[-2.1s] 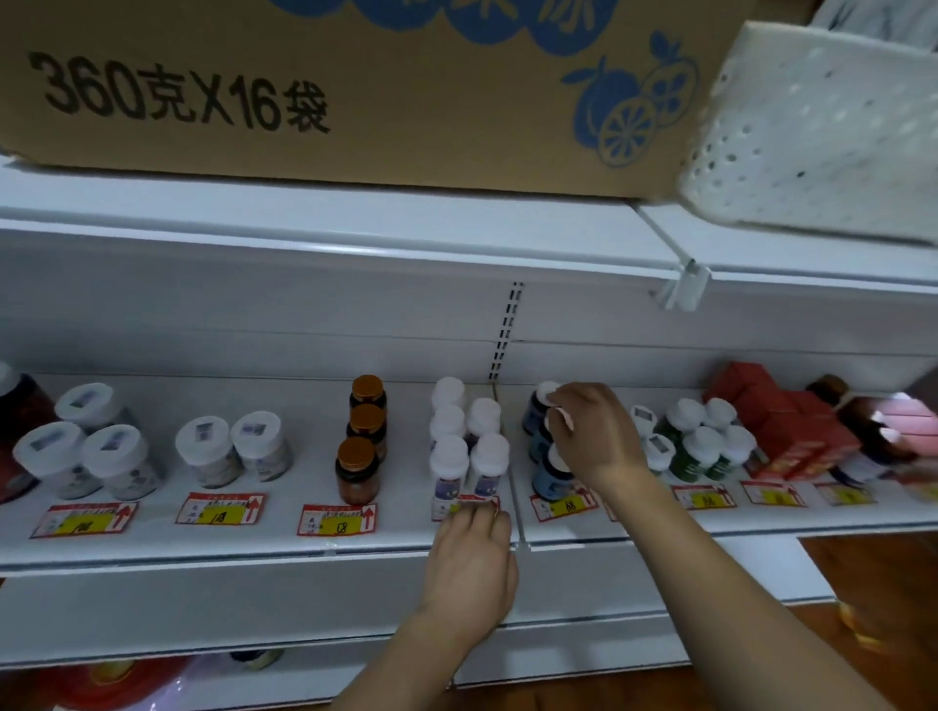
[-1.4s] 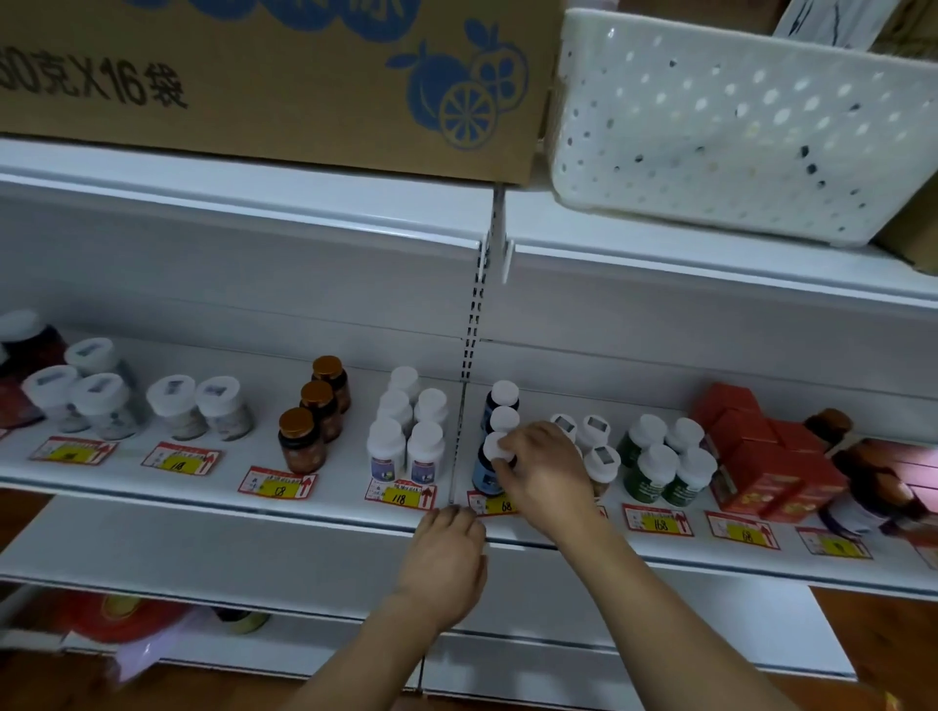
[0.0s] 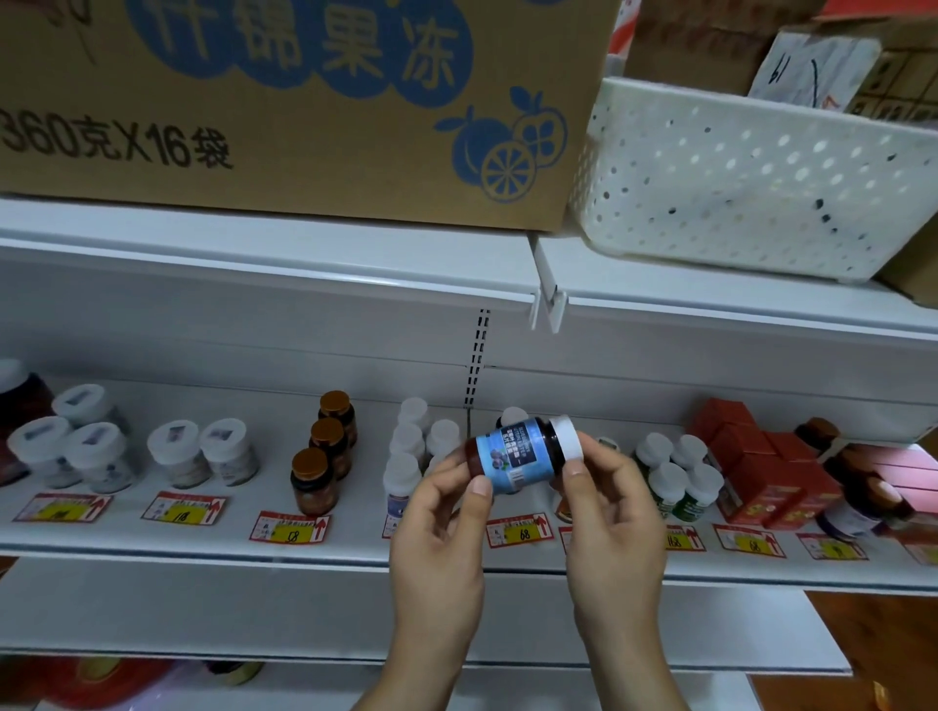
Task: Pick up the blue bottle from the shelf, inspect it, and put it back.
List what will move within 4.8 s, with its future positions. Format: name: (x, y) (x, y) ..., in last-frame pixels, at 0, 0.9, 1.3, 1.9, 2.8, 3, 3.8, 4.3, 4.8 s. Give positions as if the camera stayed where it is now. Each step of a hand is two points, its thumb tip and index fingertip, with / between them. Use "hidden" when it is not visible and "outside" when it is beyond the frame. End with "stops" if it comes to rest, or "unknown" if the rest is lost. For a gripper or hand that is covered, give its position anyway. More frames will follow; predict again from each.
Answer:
brown bottle with blue label and white cap: (523, 453) (510, 439) (512, 434) (510, 438) (518, 454) (525, 454) (530, 476) (520, 490) (519, 503)
left hand: (484, 480)/(485, 459) (468, 454)/(474, 444) (472, 451)/(477, 439) (470, 454)/(478, 452) (469, 463)/(500, 456) (483, 467)/(488, 457) (512, 502)/(506, 461) (502, 554)/(497, 516) (492, 615)/(489, 581)
right hand: (571, 463)/(570, 436) (559, 448)/(556, 427) (564, 443)/(562, 422) (557, 451)/(555, 431) (525, 472)/(562, 430) (567, 454)/(571, 441) (564, 477)/(565, 458) (534, 496)/(530, 481) (527, 471)/(526, 461)

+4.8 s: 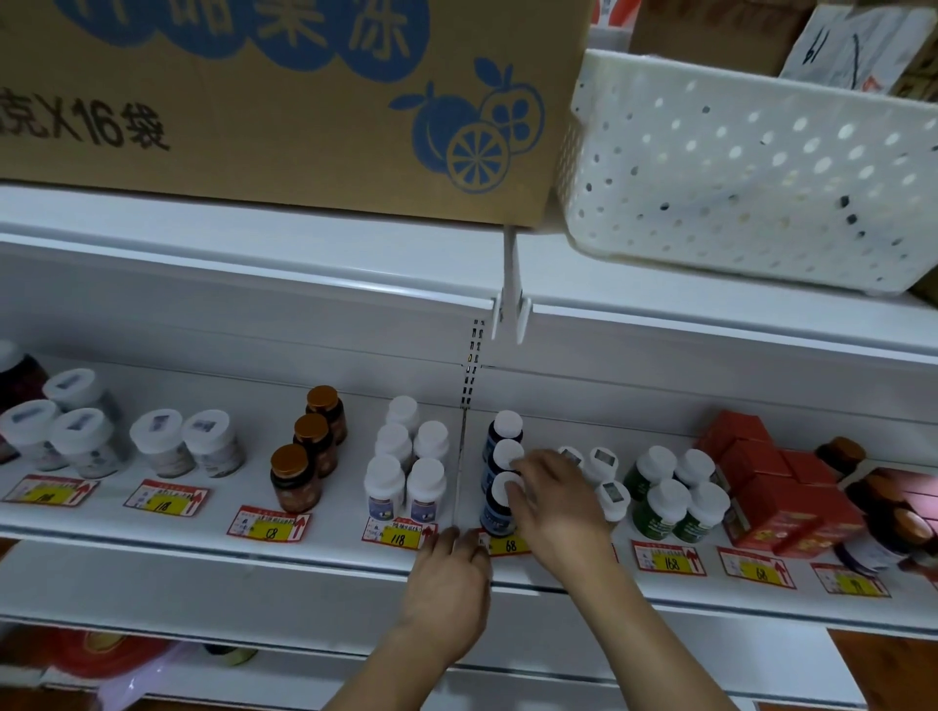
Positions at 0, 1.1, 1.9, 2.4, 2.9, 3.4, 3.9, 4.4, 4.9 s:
brown bottle with blue label and white cap: (503, 460) (535, 474) (515, 509) (477, 508) (462, 492) (477, 494) (492, 495) (494, 486) (507, 488)
left hand: (470, 628)/(471, 592) (496, 479)/(501, 462) (487, 507)/(480, 473) (463, 501)/(464, 475) (444, 493)/(447, 460) (439, 485)/(458, 469) (450, 492)/(468, 496) (455, 486)/(477, 497) (470, 499)/(509, 495)
right hand: (513, 481)/(515, 470) (585, 455)/(582, 450) (577, 484)/(583, 460) (564, 489)/(566, 457) (549, 489)/(554, 452) (557, 478)/(558, 454) (557, 479)/(558, 457) (551, 478)/(553, 454) (505, 512)/(551, 454)

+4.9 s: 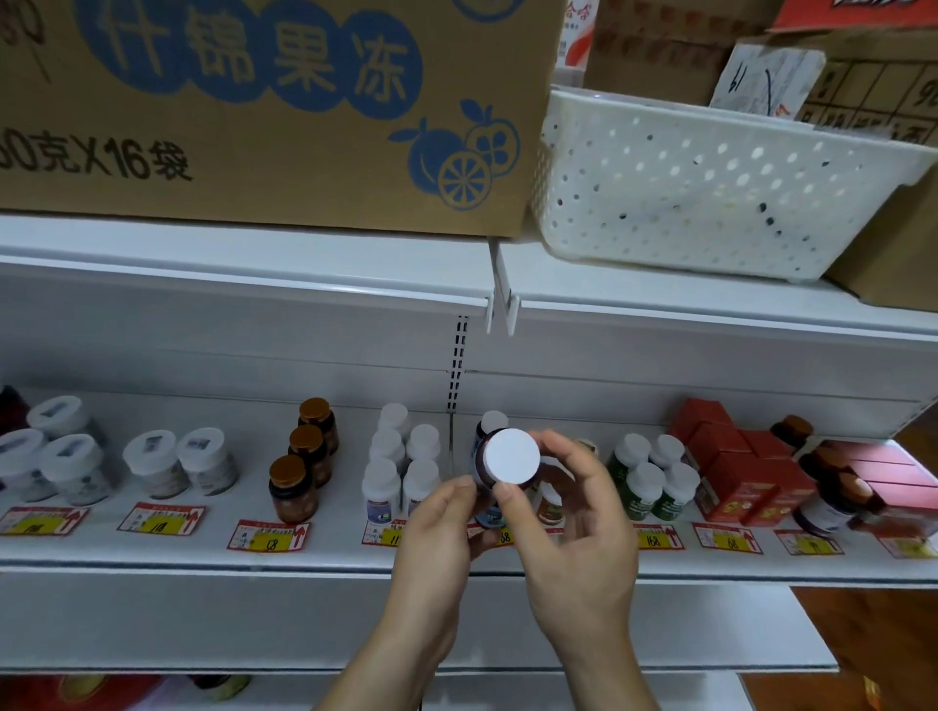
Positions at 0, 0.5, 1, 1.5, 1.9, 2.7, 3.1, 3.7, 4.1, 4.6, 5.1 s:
brown bottle with blue label and white cap: (507, 460) (514, 449) (519, 453) (504, 426) (496, 446) (495, 460) (495, 460) (495, 460) hidden hidden hidden
brown bottle with blue label and white cap: (491, 425) (491, 425) (491, 425) (491, 425) (491, 425) (491, 425) (484, 422) (525, 409) (578, 457) (626, 504) (532, 450)
left hand: (469, 486)/(504, 479) (482, 472)/(465, 441) (488, 479)/(481, 433) (485, 524)/(482, 506) (492, 559)/(478, 532) (483, 556)/(475, 548) (483, 555)/(477, 544) (486, 453)/(497, 439) (504, 480)/(501, 460) (485, 488)/(502, 484) (473, 463)/(475, 442)
right hand: (506, 485)/(542, 431) (562, 472)/(559, 451) (570, 461)/(560, 448) (527, 416)/(520, 397) (516, 437)/(509, 437) (505, 424)/(502, 424) (487, 410)/(489, 415) (550, 399)/(546, 387) (583, 461)/(583, 431) (585, 473)/(576, 445) (570, 461)/(566, 430)

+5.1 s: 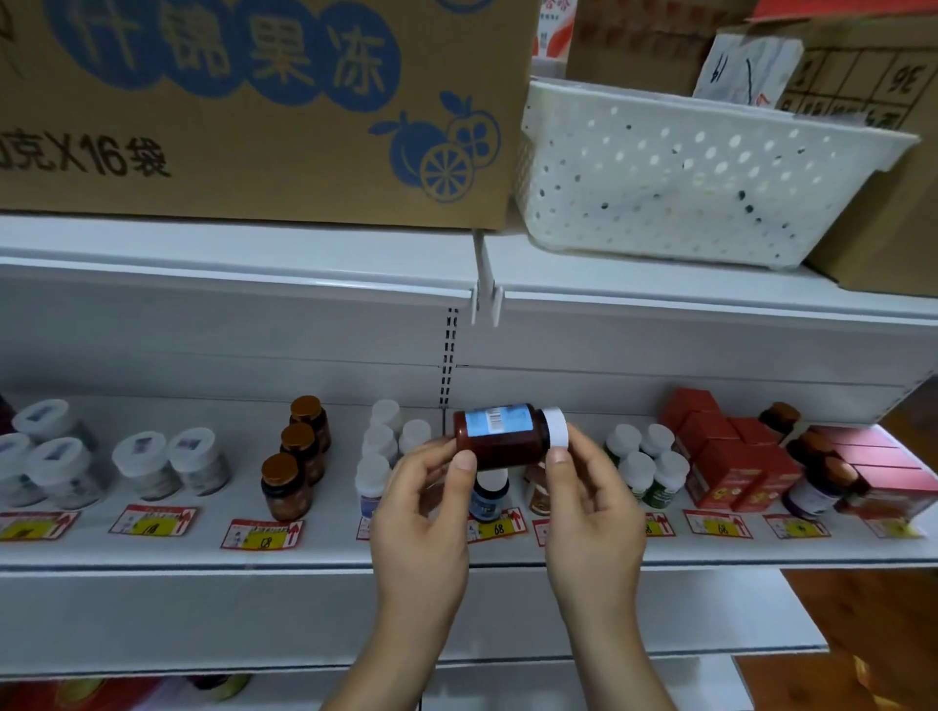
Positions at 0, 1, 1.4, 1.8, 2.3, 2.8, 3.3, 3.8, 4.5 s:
brown bottle with blue label and white cap: (510, 435) (525, 431) (516, 430) (513, 436) (516, 436) (535, 440) (517, 430) (518, 431) (488, 415)
left hand: (461, 455)/(464, 434) (485, 452)/(488, 445) (486, 452)/(483, 438) (463, 451)/(477, 456) (463, 441)/(491, 446) (484, 447)/(518, 456) (526, 451)/(482, 410) (500, 460)/(478, 425) (488, 555)/(469, 530)
right hand: (558, 451)/(554, 421) (571, 435)/(576, 414) (564, 435)/(569, 414) (563, 436)/(561, 414) (545, 449)/(570, 414) (551, 451)/(569, 416) (553, 456)/(536, 432) (555, 423)/(552, 408) (497, 410)/(493, 399)

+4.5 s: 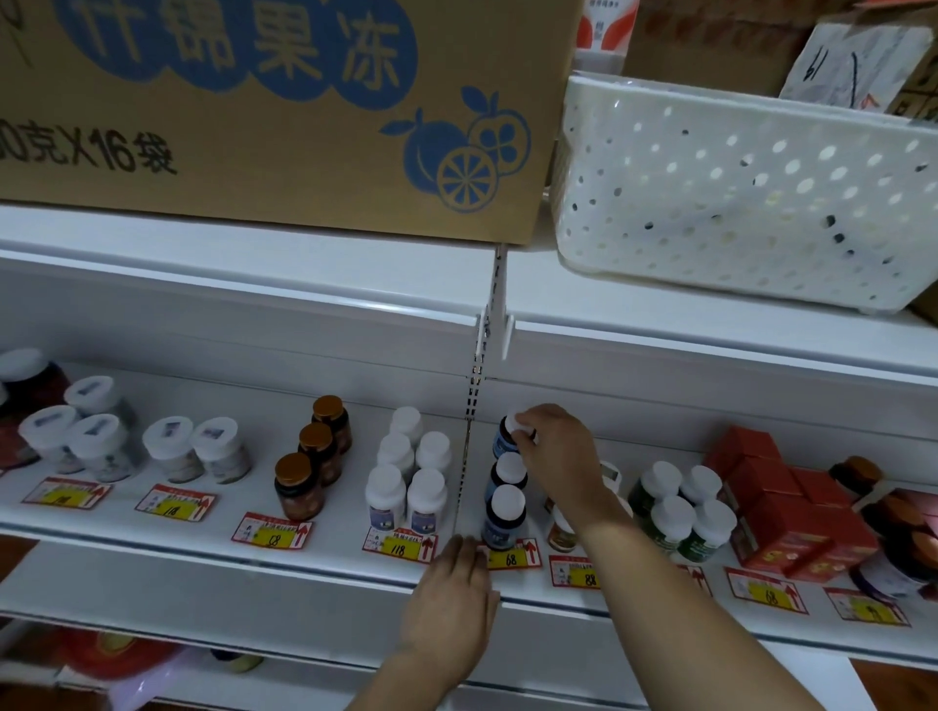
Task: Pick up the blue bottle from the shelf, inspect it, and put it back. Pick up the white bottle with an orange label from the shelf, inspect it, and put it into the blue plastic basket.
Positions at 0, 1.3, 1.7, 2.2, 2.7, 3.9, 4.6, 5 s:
white bottle with orange label: (563, 529) (563, 529) (594, 522) (672, 544) (716, 543) (653, 504) stops
left hand: (494, 589)/(479, 555) (521, 662)/(521, 594) (554, 618)/(544, 581) (597, 551)/(594, 535) (598, 530)/(600, 504) (573, 503)/(561, 476) (566, 495)/(561, 480) (568, 492)/(562, 493)
right hand: (520, 432)/(519, 419) (577, 524)/(584, 517) (586, 512)/(585, 498) (657, 512)/(664, 498) (700, 510)/(706, 490) (655, 494)/(656, 472) (655, 490)/(659, 472) (640, 497)/(656, 473)

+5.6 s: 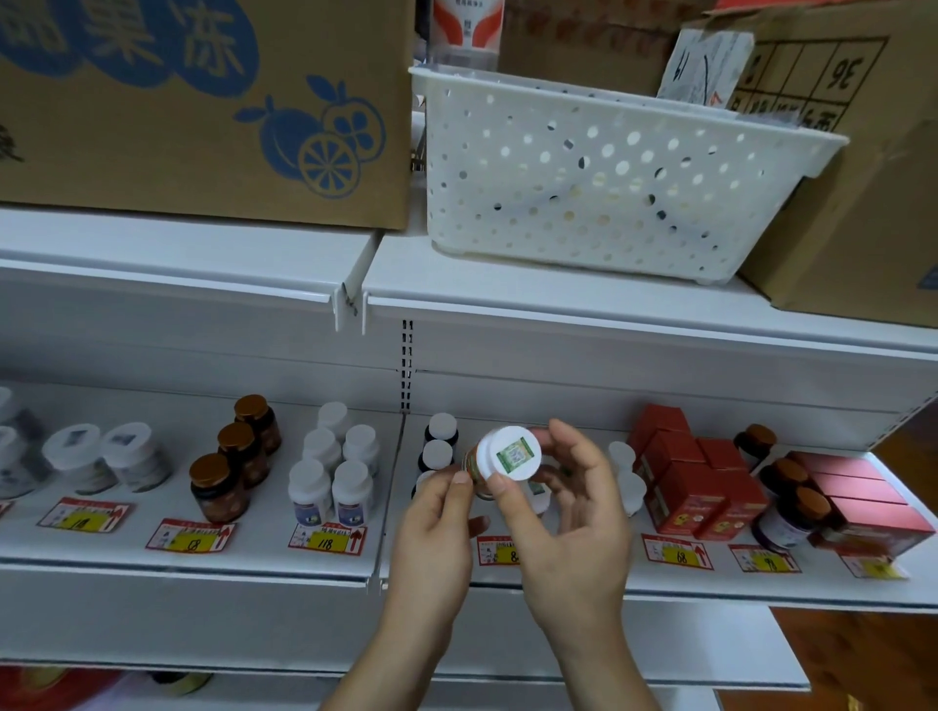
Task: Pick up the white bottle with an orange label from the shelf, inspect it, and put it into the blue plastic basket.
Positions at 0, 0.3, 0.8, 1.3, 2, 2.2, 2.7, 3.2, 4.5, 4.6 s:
white bottle with orange label: (503, 457) (508, 457) (510, 466) (520, 487) (497, 508) (498, 504) (504, 500) (504, 500) hidden hidden
white bottle with orange label: (536, 500) (536, 500) (536, 500) (536, 500) (530, 503) (528, 504) (525, 505) (565, 483) (553, 494) (557, 493)
left hand: (461, 473)/(494, 466) (465, 474)/(488, 471) (517, 487)/(462, 437) (501, 512)/(493, 460) (501, 598)/(488, 556) (494, 590)/(486, 552) (495, 585)/(485, 547) (531, 504)/(545, 509) (515, 532)/(515, 503) (514, 532)/(516, 506)
right hand: (496, 476)/(548, 421) (518, 471)/(544, 429) (550, 478)/(528, 460) (546, 489)/(546, 458) (505, 512)/(506, 497) (503, 510)/(503, 495) (539, 506)/(535, 495) (595, 473)/(599, 453) (611, 501)/(611, 484) (611, 508)/(614, 480)

